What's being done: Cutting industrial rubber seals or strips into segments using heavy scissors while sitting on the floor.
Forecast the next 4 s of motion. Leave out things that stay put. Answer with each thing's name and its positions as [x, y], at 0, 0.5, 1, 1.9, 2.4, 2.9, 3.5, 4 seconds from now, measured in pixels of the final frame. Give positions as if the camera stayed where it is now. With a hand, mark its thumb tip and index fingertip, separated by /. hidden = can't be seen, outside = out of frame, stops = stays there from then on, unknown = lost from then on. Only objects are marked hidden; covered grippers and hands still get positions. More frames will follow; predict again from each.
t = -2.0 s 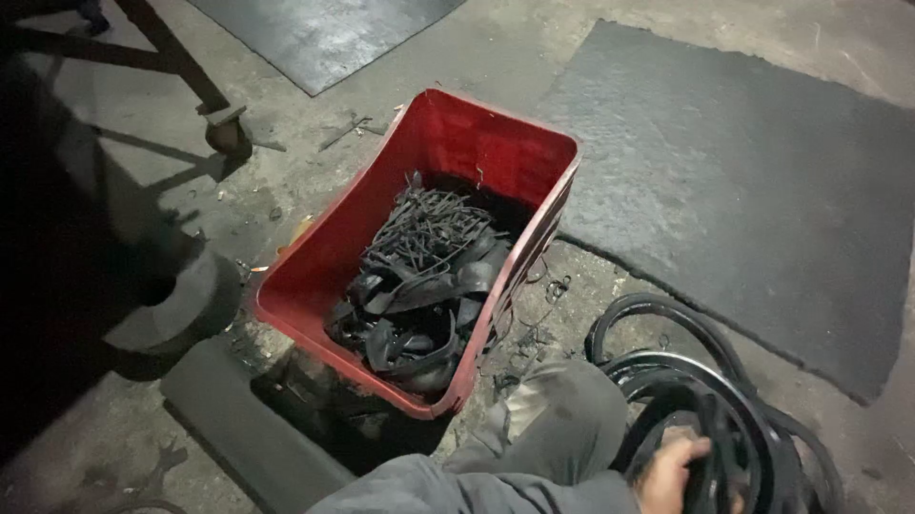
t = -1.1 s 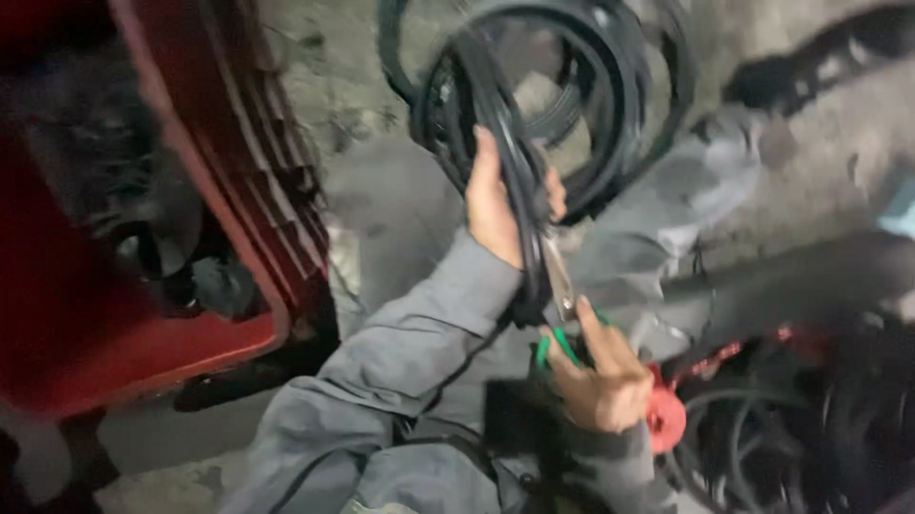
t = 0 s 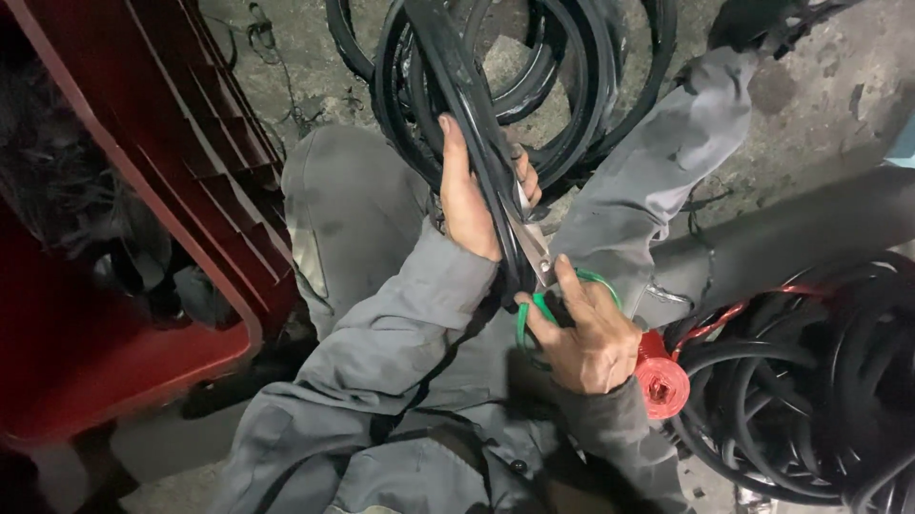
black rubber seal ring: [475, 143] [477, 148] [485, 151] [486, 157] [488, 159] [495, 165] [498, 167] [477, 166]
green-handled scissors: [545, 268] [545, 269] [548, 270] [550, 266] [558, 273] [559, 257] [558, 263] [546, 301]
left hand: [435, 122]/[505, 149] [439, 122]/[505, 145] [457, 133]/[519, 160] [461, 144]/[523, 166] [469, 149]/[528, 173] [489, 168]/[538, 185] [487, 168]/[532, 178] [434, 149]/[515, 165]
right hand: [524, 301]/[561, 256] [526, 302]/[562, 258] [530, 306]/[566, 257] [532, 296]/[568, 252] [539, 310]/[576, 260] [535, 294]/[562, 255] [540, 302]/[547, 281] [527, 331]/[565, 288]

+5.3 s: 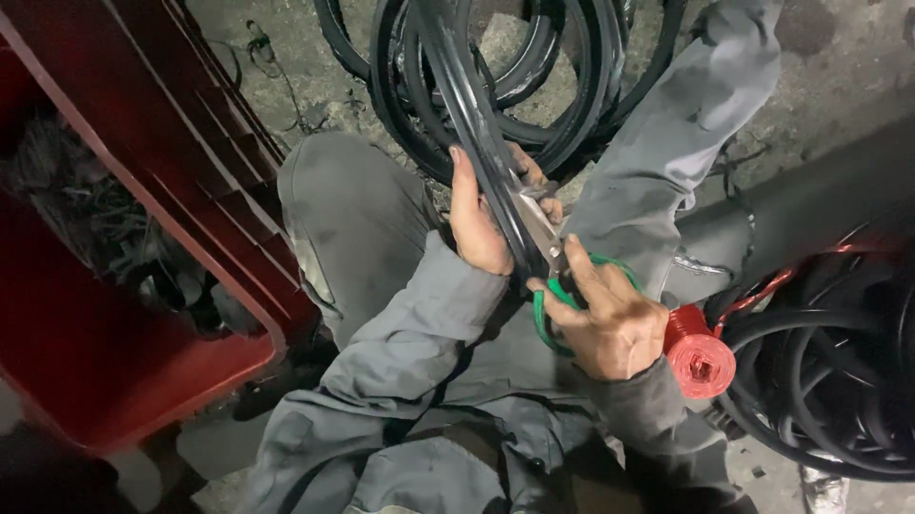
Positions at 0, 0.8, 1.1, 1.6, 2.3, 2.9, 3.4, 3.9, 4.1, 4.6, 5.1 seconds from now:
black rubber seal ring: [479, 143] [487, 140] [490, 140] [495, 147] [463, 169] [482, 132] [476, 129] [478, 126] [483, 125] [485, 125] [481, 132]
green-handled scissors: [555, 254] [559, 249] [563, 236] [674, 197] [600, 278] [562, 251] [557, 247] [556, 243] [559, 240] [561, 231] [576, 256]
left hand: [444, 149]/[517, 162] [474, 165]/[544, 178] [479, 167]/[548, 178] [485, 168]/[524, 159] [408, 129]/[480, 132] [457, 137]/[532, 153] [446, 133]/[515, 147] [451, 134]/[521, 145] [455, 133]/[527, 148] [470, 139]/[536, 150] [439, 113]/[513, 128]
right hand: [541, 292]/[550, 268] [537, 286]/[567, 236] [539, 277]/[575, 223] [641, 205]/[686, 168] [579, 316]/[614, 263] [547, 283]/[577, 235] [543, 281]/[571, 230] [543, 279]/[569, 227] [540, 279]/[572, 223] [538, 273]/[575, 212] [548, 292]/[590, 230]

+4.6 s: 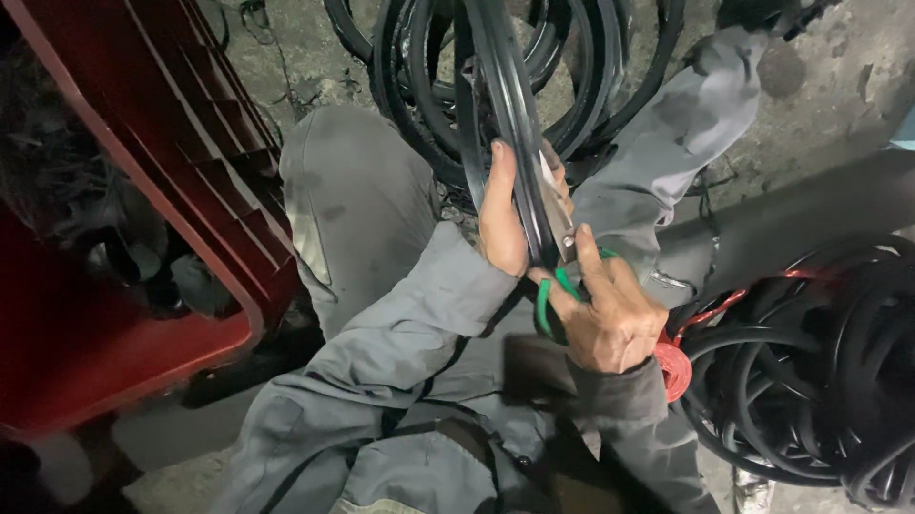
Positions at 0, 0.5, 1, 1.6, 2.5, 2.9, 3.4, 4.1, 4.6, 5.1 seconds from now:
black rubber seal ring: [508, 131] [504, 137] [495, 144] [506, 138] [499, 141] [494, 153] [502, 148] [499, 149] [499, 149] [511, 148]
green-handled scissors: [566, 243] [579, 268] [571, 262] [575, 253] [551, 261] [576, 283] [569, 261] [565, 256] [565, 254] [602, 246]
left hand: [491, 142]/[551, 163] [466, 113]/[535, 138] [463, 138]/[531, 140] [494, 144]/[555, 151] [451, 95]/[523, 105] [450, 115]/[527, 132] [467, 133]/[537, 143] [464, 140]/[534, 150] [467, 143]/[539, 152] [484, 141]/[548, 154]
right hand: [538, 281]/[584, 226] [546, 301]/[597, 244] [547, 295]/[589, 244] [544, 286]/[581, 243] [528, 294]/[562, 250] [552, 312]/[597, 268] [553, 296]/[589, 249] [544, 297]/[581, 240] [540, 295]/[582, 238] [559, 277]/[610, 232]

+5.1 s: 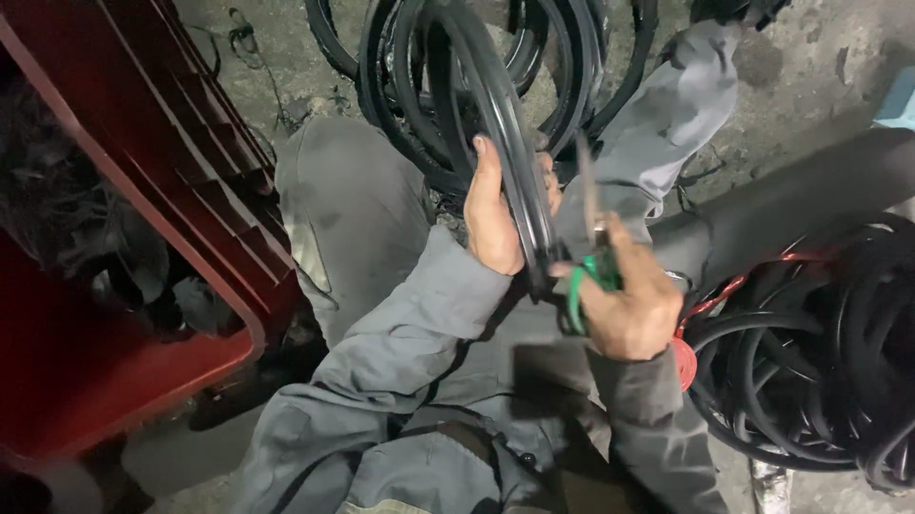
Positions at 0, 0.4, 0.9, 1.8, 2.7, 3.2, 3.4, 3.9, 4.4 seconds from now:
black rubber seal ring: [497, 147] [498, 154] [501, 145] [492, 173] [485, 131] [492, 162] [483, 150] [480, 159] [475, 164]
green-handled scissors: [596, 240] [556, 268] [649, 197] [639, 169] [617, 245] [579, 299] [565, 301] [551, 307] [546, 301]
left hand: [469, 141]/[536, 150] [464, 141]/[531, 162] [533, 174]/[528, 152] [424, 220]/[413, 184] [481, 139]/[501, 127] [494, 184]/[502, 152] [482, 174]/[490, 147] [487, 193]/[496, 167] [478, 200]/[489, 181]
right hand: [554, 274]/[603, 226] [529, 305]/[581, 248] [609, 225]/[659, 181] [590, 212]/[650, 141] [585, 280]/[635, 228] [559, 335]/[571, 315] [551, 338]/[557, 324] [546, 339]/[544, 327] [539, 334]/[536, 335]

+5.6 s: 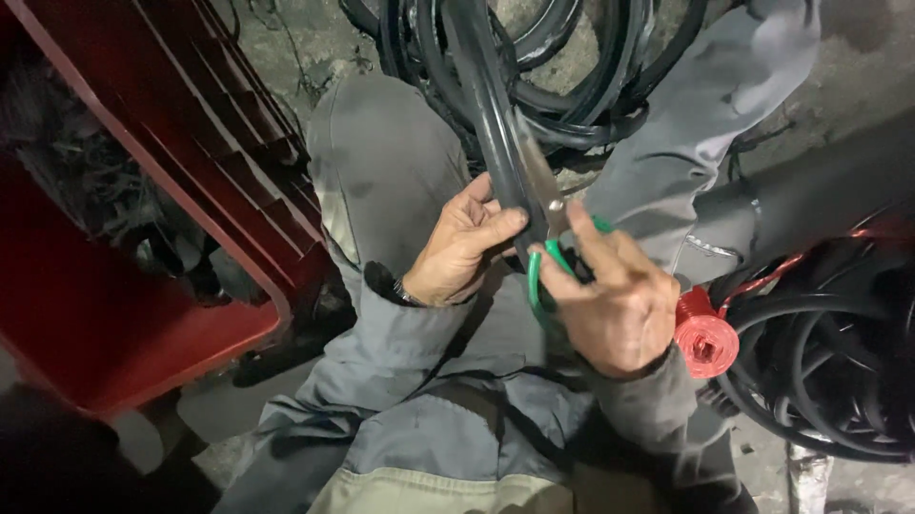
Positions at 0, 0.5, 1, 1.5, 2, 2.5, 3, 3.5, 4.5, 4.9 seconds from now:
black rubber seal ring: [495, 136] [508, 171] [497, 144] [511, 160] [502, 164] [491, 161] [484, 164] [509, 187] [501, 157] [503, 168]
green-handled scissors: [555, 208] [579, 254] [586, 286] [573, 295] [565, 292] [554, 270] [547, 244] [563, 185] [593, 285] [573, 295]
left hand: [515, 213]/[523, 174] [470, 136]/[517, 130] [494, 179]/[512, 161] [491, 187]/[508, 177] [499, 199]/[514, 180] [501, 204]/[512, 192] [505, 206]/[515, 195] [527, 245]/[539, 224] [486, 164]/[509, 160] [483, 174]/[505, 165]
right hand: [546, 260]/[548, 231] [550, 295]/[591, 243] [562, 315]/[604, 287] [577, 334]/[561, 325] [549, 323]/[581, 283] [538, 307]/[570, 264] [537, 288]/[539, 275] [551, 224]/[560, 176] [570, 315]/[609, 276] [556, 323]/[589, 284]

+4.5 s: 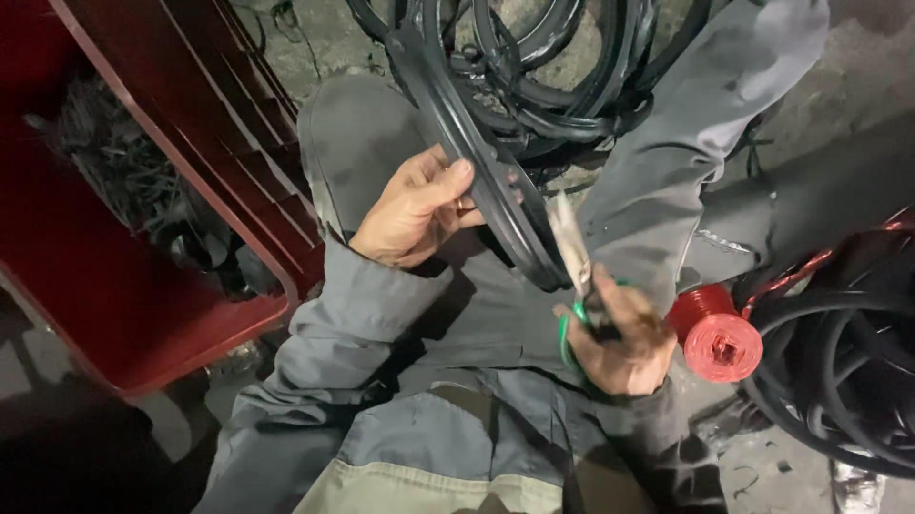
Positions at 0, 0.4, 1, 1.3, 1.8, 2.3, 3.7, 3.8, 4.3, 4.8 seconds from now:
black rubber seal ring: [479, 157] [482, 167] [472, 170] [469, 166] [471, 165] [495, 186] [477, 166] [475, 167] [472, 166] [468, 164]
green-handled scissors: [582, 278] [563, 290] [549, 276] [546, 271] [537, 235] [541, 172] [554, 287] [552, 285] [545, 279] [535, 249]
left hand: [463, 164]/[489, 160] [462, 173]/[485, 165] [472, 190]/[490, 177] [476, 190]/[493, 177] [486, 193]/[498, 184] [510, 220]/[527, 205] [458, 176]/[486, 175] [460, 179]/[488, 180] [471, 186]/[491, 179] [481, 194]/[497, 188]
right hand: [562, 311]/[596, 268] [549, 320]/[577, 277] [538, 316]/[562, 268] [533, 307]/[560, 260] [534, 289]/[520, 278] [535, 210]/[543, 163] [543, 320]/[571, 274] [541, 320]/[569, 273] [533, 315]/[561, 270] [525, 293]/[530, 277]

